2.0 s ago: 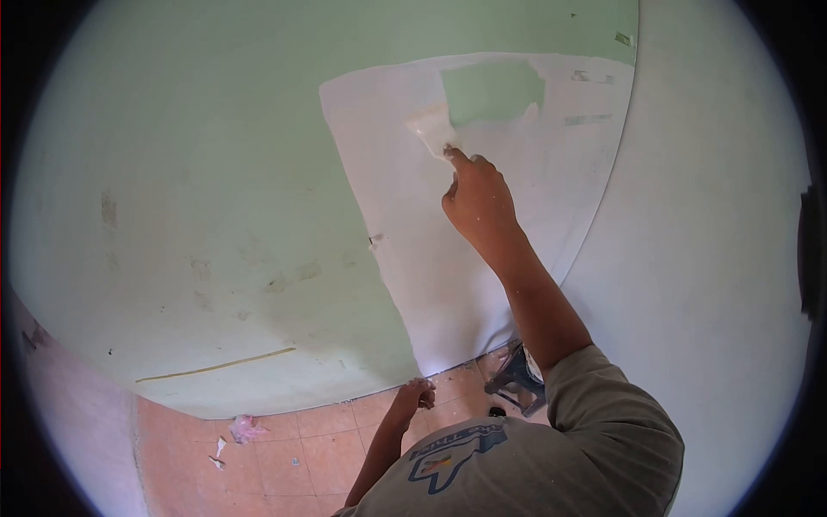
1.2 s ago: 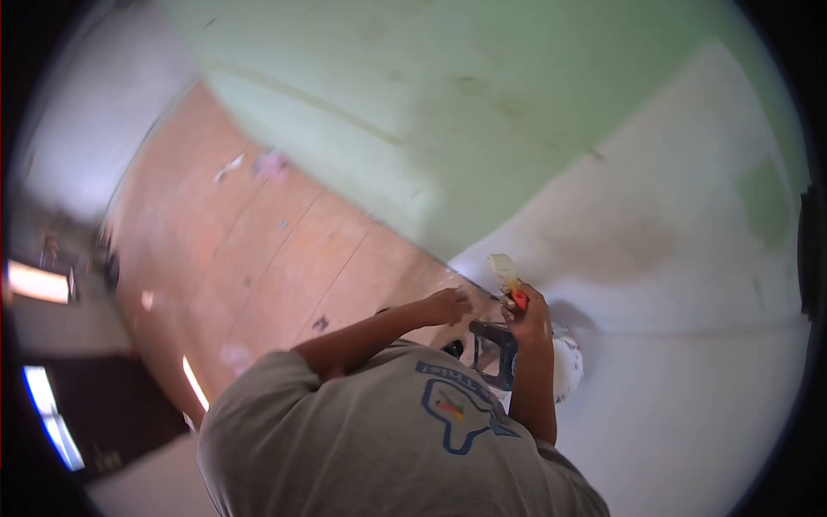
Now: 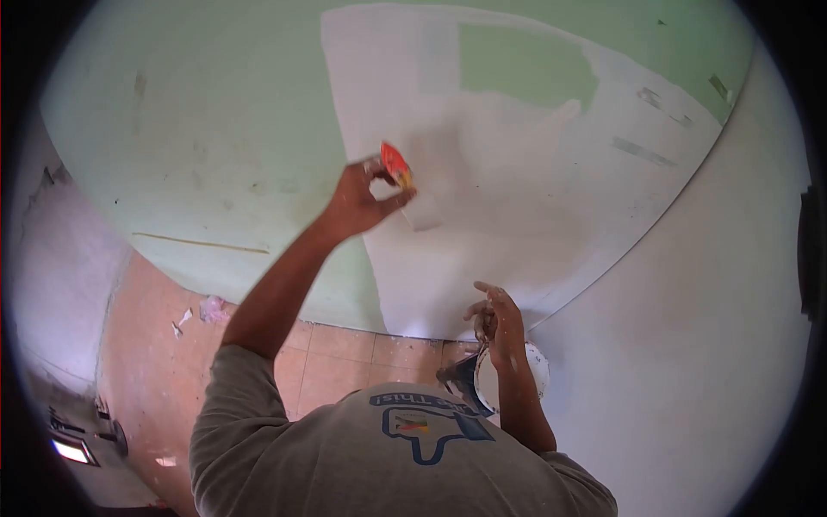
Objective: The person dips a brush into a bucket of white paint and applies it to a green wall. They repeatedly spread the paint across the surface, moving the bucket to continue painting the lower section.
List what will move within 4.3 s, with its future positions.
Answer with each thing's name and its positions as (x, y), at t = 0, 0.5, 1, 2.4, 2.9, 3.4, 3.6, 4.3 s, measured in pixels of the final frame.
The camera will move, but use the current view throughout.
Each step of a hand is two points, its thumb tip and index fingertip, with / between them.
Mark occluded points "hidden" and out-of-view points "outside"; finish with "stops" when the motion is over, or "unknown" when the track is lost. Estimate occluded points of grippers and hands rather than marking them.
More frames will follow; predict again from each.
paintbrush with red and yellow handle: (407, 189) (419, 59) (434, 24) (561, 324) (551, 417) (533, 399) (539, 392) (507, 385)
left hand: (411, 191)/(405, 177) (415, 55)/(405, 46) (432, 21)/(427, 4) (553, 322)/(562, 314) (544, 412)/(557, 416) (537, 362)/(546, 357) (521, 351)/(527, 344) (451, 342)/(443, 341)
right hand: (494, 289)/(477, 286) (489, 304)/(481, 300) (489, 305)/(485, 302) (571, 383)/(566, 381) (560, 415)/(544, 422) (541, 394)/(530, 392) (545, 388)/(535, 386) (504, 386)/(506, 386)

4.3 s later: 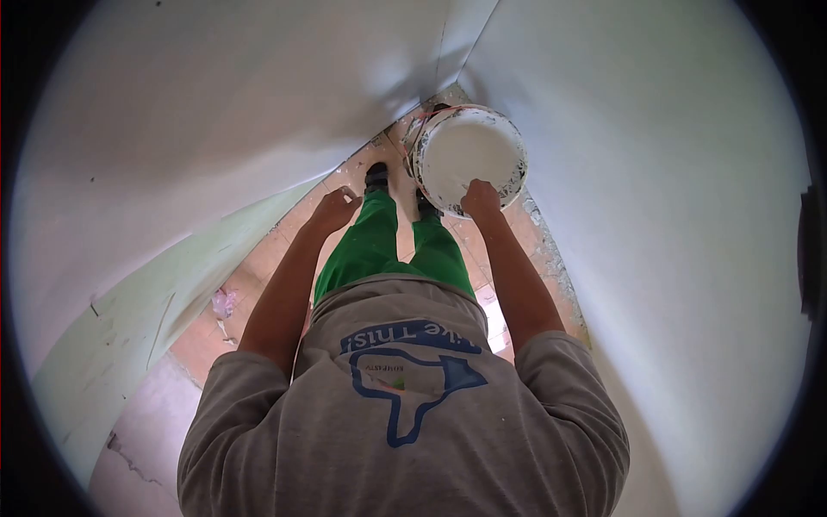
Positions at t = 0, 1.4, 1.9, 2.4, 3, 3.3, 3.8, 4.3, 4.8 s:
paintbrush with red and yellow handle: (470, 189) (459, 190) (459, 218) (161, 409) hidden hidden hidden hidden hidden
left hand: (362, 201)/(354, 202) (346, 265)/(345, 258) (288, 310)/(296, 298) (245, 354)/(255, 342) (238, 385)/(247, 373) (237, 379)/(245, 368) stops
right hand: (468, 194)/(471, 189) (454, 198)/(461, 198) (462, 209)/(458, 213) (244, 438)/(216, 438) unknown

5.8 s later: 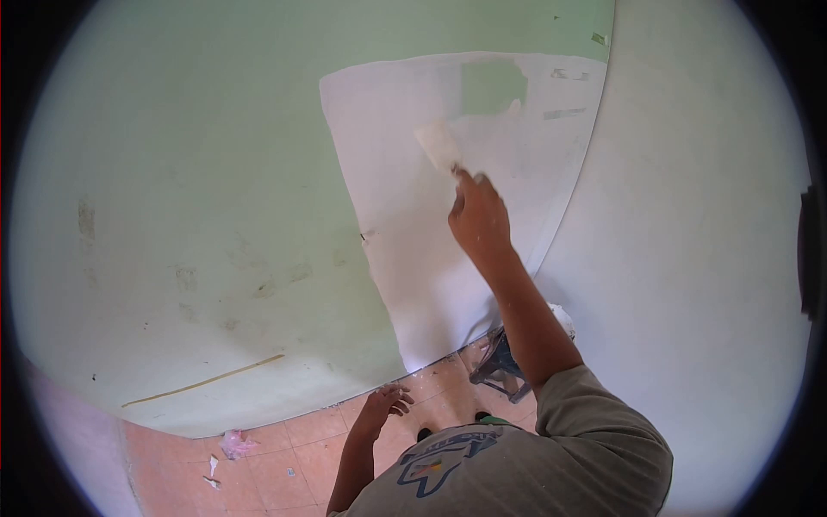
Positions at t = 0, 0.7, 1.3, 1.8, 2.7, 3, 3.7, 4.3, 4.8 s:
paintbrush with red and yellow handle: (445, 155) (473, 143) (541, 167) (504, 142) (491, 125) (476, 94) (517, 331) (545, 329) (541, 338)
left hand: (399, 391)/(408, 392) (443, 381)/(449, 382) (437, 410)/(424, 409) (442, 396)/(442, 395) (443, 383)/(446, 382) (447, 379)/(450, 379) (445, 407)/(440, 408) (429, 458)/(432, 459) (479, 396)/(479, 401)
right hand: (463, 192)/(458, 172) (488, 183)/(485, 153) (552, 191)/(551, 174) (517, 164)/(513, 144) (509, 147)/(503, 127) (497, 133)/(493, 111) (523, 334)/(521, 321) (540, 328)/(546, 325) (544, 339)/(545, 335)

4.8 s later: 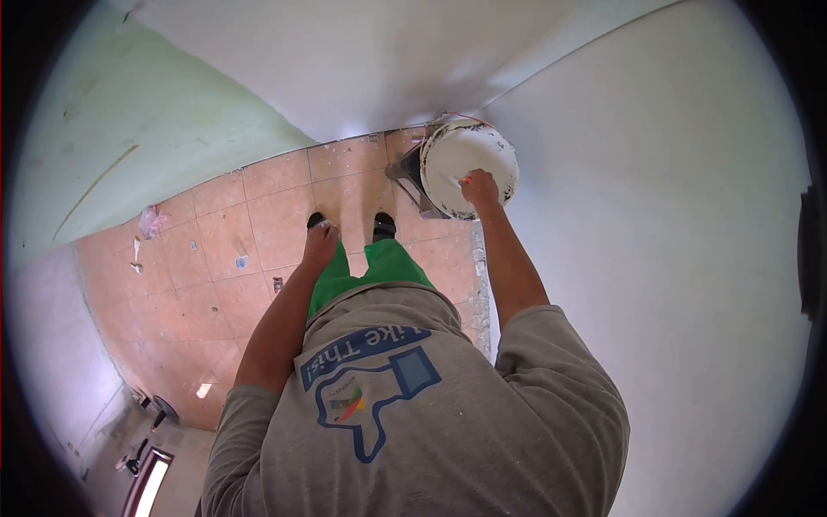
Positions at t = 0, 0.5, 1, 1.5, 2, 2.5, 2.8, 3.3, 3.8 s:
paintbrush with red and yellow handle: (460, 180) (454, 189) (471, 182) (457, 52) hidden hidden hidden hidden hidden
left hand: (333, 227)/(332, 232) (320, 224)/(319, 231) (334, 210)/(330, 215) (276, 151)/(283, 147) (190, 159)/(200, 152) (187, 172)/(197, 170) (188, 173)/(198, 170) (183, 175)/(192, 173) (189, 180)/(199, 179)
right hand: (463, 183)/(468, 179) (452, 190)/(457, 188) (487, 181)/(485, 184) (469, 106)/(472, 91) unknown

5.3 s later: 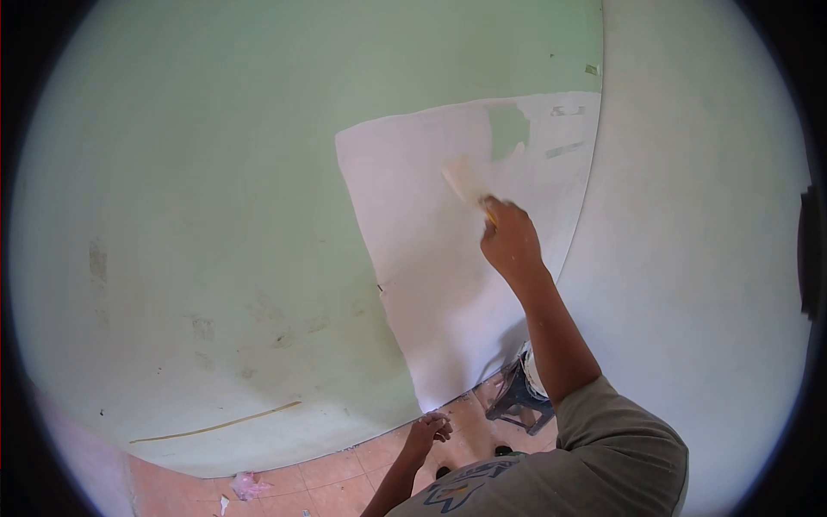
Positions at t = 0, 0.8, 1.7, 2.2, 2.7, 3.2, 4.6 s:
paintbrush with red and yellow handle: (472, 193) (544, 373) (564, 371) (557, 377) (562, 374) (566, 374) (527, 189)
left hand: (440, 420)/(447, 420) (493, 420)/(498, 420) (516, 422)/(526, 424) (504, 435)/(510, 437) (500, 429)/(507, 430) (497, 407)/(501, 410) (445, 370)/(449, 373)
right hand: (492, 222)/(486, 202) (543, 375)/(544, 374) (565, 371)/(565, 368) (559, 379)/(556, 376) (562, 374)/(562, 372) (576, 370)/(573, 371) (539, 213)/(539, 200)

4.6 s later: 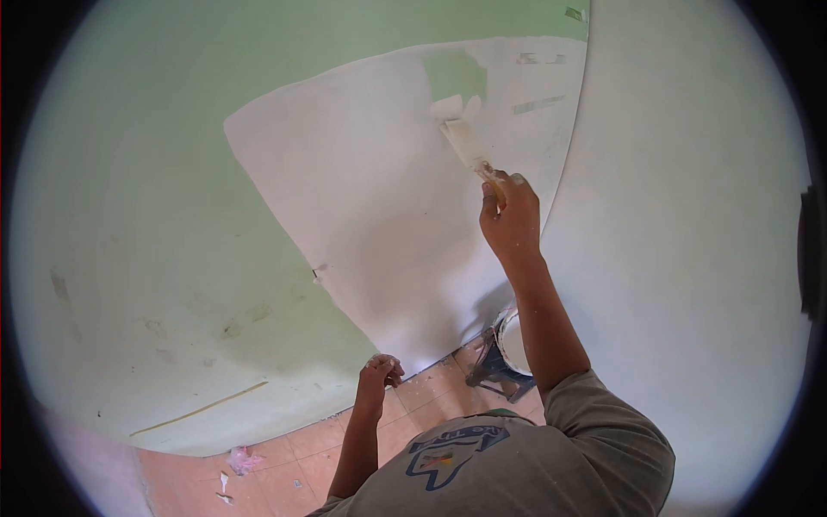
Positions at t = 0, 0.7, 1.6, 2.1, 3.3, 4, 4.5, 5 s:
paintbrush with red and yellow handle: (476, 156) (503, 126) (509, 97) (513, 76) (488, 93) (460, 123) (490, 147) (504, 220)
left hand: (389, 362)/(394, 366) (423, 354)/(429, 356) (444, 365)/(450, 366) (444, 370)/(449, 372) (436, 377)/(441, 378) (439, 373)/(445, 374) (432, 371)/(439, 372) (436, 387)/(440, 388)
right hand: (492, 187)/(492, 171) (519, 165)/(514, 150) (533, 127)/(526, 115) (530, 116)/(526, 99) (510, 129)/(501, 110) (482, 164)/(475, 143) (512, 171)/(505, 156) (518, 230)/(515, 221)

